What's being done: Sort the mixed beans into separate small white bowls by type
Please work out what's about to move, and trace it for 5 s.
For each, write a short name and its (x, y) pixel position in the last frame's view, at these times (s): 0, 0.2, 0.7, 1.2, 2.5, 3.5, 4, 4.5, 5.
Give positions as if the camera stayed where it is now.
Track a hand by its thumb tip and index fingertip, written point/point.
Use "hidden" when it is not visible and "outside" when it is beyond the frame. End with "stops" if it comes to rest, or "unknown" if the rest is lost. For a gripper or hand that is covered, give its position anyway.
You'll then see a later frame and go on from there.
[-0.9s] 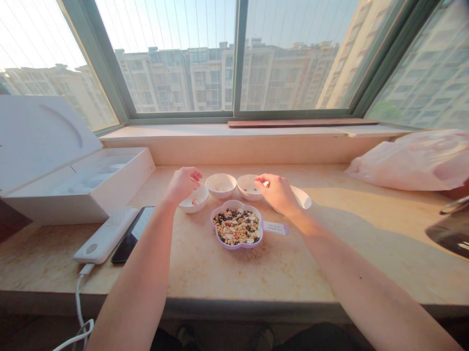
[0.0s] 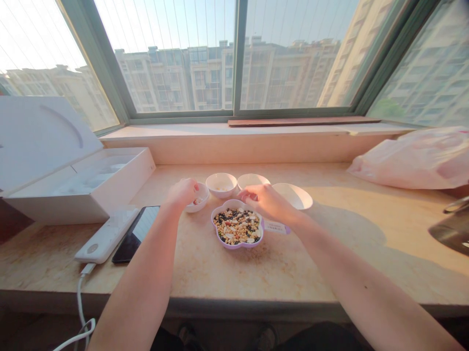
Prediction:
large flat white bean: hidden hidden hidden hidden hidden hidden hidden (238, 216) (236, 192)
left hand: (192, 197)/(197, 193) (194, 189)/(199, 186) (227, 200)/(230, 205) (226, 201)/(230, 206) (247, 193)/(248, 190) (221, 183)/(225, 181) (223, 186)/(228, 182) (225, 187)/(230, 184) (230, 189)/(237, 191)
right hand: (246, 200)/(238, 200) (239, 220)/(229, 220) (242, 237)/(246, 237) (241, 230)/(239, 233) (239, 193)/(242, 195) (242, 230)/(236, 232) (248, 224)/(236, 223) (251, 221)/(237, 222) (239, 199)/(237, 190)

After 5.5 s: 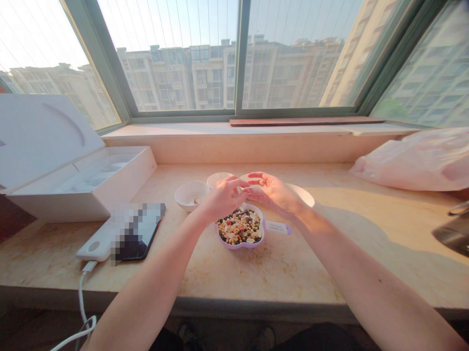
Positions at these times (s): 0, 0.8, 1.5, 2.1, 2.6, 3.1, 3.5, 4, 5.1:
white bean: hidden hidden hidden hidden hidden hidden (234, 210) (243, 189) hidden
left hand: (245, 193)/(249, 191) (230, 189)/(235, 188) (227, 183)/(228, 188) (223, 181)/(223, 181) (224, 182)/(225, 181) (222, 183)/(225, 181) (222, 185)/(225, 178) (242, 190)/(248, 190) (220, 182)/(225, 186)
right hand: (247, 190)/(246, 178) (249, 184)/(252, 177) (244, 201)/(239, 201) (243, 222)/(235, 225) (245, 221)/(244, 228) (243, 219)/(237, 224) (242, 214)/(232, 214) (243, 188)/(243, 178) (244, 226)/(240, 230)

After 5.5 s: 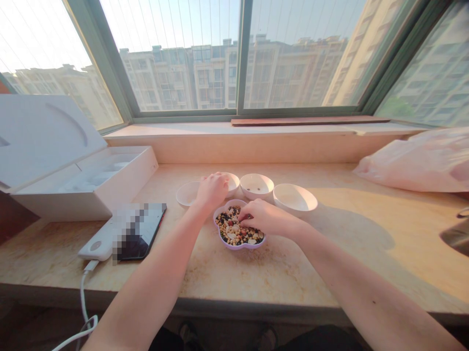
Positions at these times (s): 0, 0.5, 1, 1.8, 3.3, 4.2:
cream-colored bean: hidden (238, 218) (242, 193) hidden hidden hidden
left hand: (224, 183)/(228, 185) (229, 186)/(234, 185) (246, 190)/(247, 200) (199, 188)/(205, 189) (240, 195)/(243, 193) (201, 191)/(203, 193)
right hand: (242, 224)/(240, 230) (240, 219)/(241, 224) (238, 194)/(243, 197) (244, 220)/(238, 225) (240, 195)/(241, 192) (262, 229)/(258, 236)

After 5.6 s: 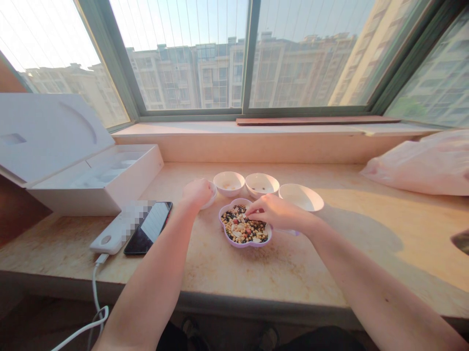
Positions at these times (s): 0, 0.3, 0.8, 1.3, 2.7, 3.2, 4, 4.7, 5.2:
small dark bean: (245, 215) (245, 209) (252, 188) (255, 190) hidden hidden hidden hidden hidden
left hand: (209, 190)/(208, 194) (210, 190)/(210, 195) (214, 179)/(216, 184) (231, 190)/(233, 196) (228, 189)/(229, 192) (229, 189)/(228, 193) (252, 188)/(255, 189) (230, 185)/(230, 191) (230, 187)/(230, 193)
right hand: (250, 218)/(248, 223) (247, 211)/(249, 219) (251, 188)/(252, 193) (251, 194)/(256, 194) (250, 217)/(249, 225) (246, 202)/(247, 207) (253, 183)/(249, 193) (251, 211)/(245, 213) (247, 210)/(248, 216)

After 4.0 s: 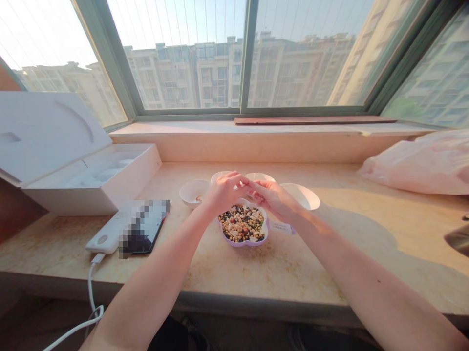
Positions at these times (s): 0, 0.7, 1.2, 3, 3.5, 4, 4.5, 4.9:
left hand: (249, 187)/(251, 188) (227, 184)/(227, 190) (227, 186)/(228, 192) (204, 187)/(209, 184) (203, 195)/(206, 195) (210, 186)/(209, 188) (233, 188)/(232, 193) (234, 189)/(234, 195)
right hand: (249, 182)/(246, 192) (248, 210)/(242, 212) (244, 209)/(245, 215) unknown

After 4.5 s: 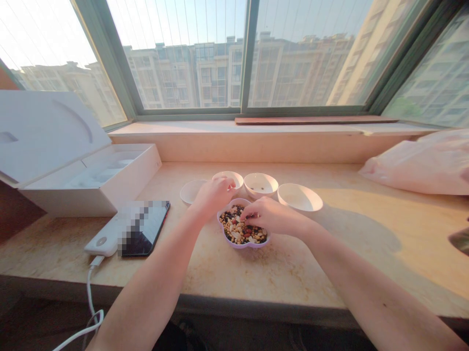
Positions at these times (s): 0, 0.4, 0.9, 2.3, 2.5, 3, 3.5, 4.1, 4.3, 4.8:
small dark bean: hidden (242, 209) (261, 185) hidden hidden hidden hidden hidden hidden hidden
small dark bean: hidden hidden hidden hidden hidden hidden hidden hidden (248, 212) (245, 185)
left hand: (235, 188)/(233, 194) (235, 189)/(235, 196) (242, 214)/(253, 218) (242, 200)/(254, 201) (242, 192)/(252, 193) (240, 199)/(247, 199) (233, 212)/(242, 216) (239, 213)/(244, 218) (241, 211)/(244, 218) (238, 188)/(246, 188)
right hand: (248, 220)/(241, 226) (243, 211)/(240, 216) (264, 185)/(257, 186) (258, 186)/(253, 186) (249, 190)/(245, 196) (251, 192)/(251, 192) (264, 185)/(257, 183) (266, 186)/(257, 183) (263, 184)/(256, 184) (255, 186)/(249, 184)

